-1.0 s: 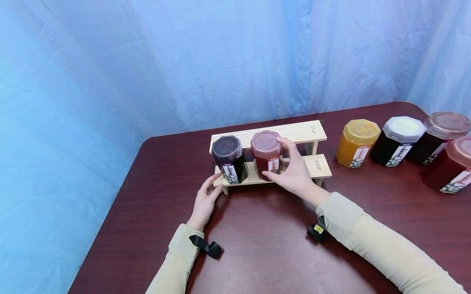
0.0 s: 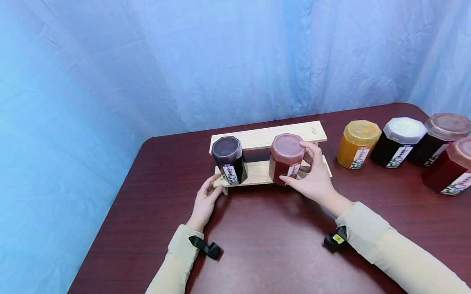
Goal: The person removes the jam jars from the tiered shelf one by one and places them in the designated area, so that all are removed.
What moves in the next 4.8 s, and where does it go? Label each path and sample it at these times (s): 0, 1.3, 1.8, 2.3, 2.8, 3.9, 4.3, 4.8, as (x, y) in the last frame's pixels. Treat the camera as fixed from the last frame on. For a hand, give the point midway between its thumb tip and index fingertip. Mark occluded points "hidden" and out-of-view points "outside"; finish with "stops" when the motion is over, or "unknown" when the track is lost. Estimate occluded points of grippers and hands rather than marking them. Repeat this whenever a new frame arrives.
red jam jar with pink lid: (286, 158) (335, 161) (356, 162) (371, 165) (378, 171) (398, 173) (407, 176) (408, 175)
right hand: (295, 160) (344, 164) (367, 167) (382, 170) (389, 173) (405, 171) (412, 172) (416, 171)

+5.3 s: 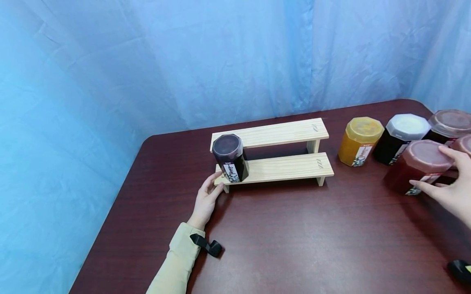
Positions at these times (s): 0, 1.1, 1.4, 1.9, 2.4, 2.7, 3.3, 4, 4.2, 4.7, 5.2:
right hand: (429, 165) (433, 158) (432, 158) (438, 164) (392, 175) (371, 173) (318, 168) (268, 160) (258, 159) (244, 158) (239, 158)

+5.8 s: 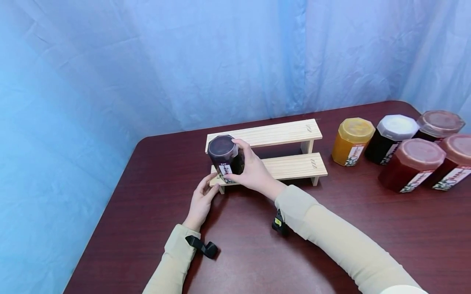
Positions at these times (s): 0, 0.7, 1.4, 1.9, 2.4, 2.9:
dark purple jam jar: (225, 158) (226, 160) (231, 165) (236, 166) (257, 162) hidden
right hand: (233, 158) (234, 160) (239, 164) (244, 166) (266, 163) unknown

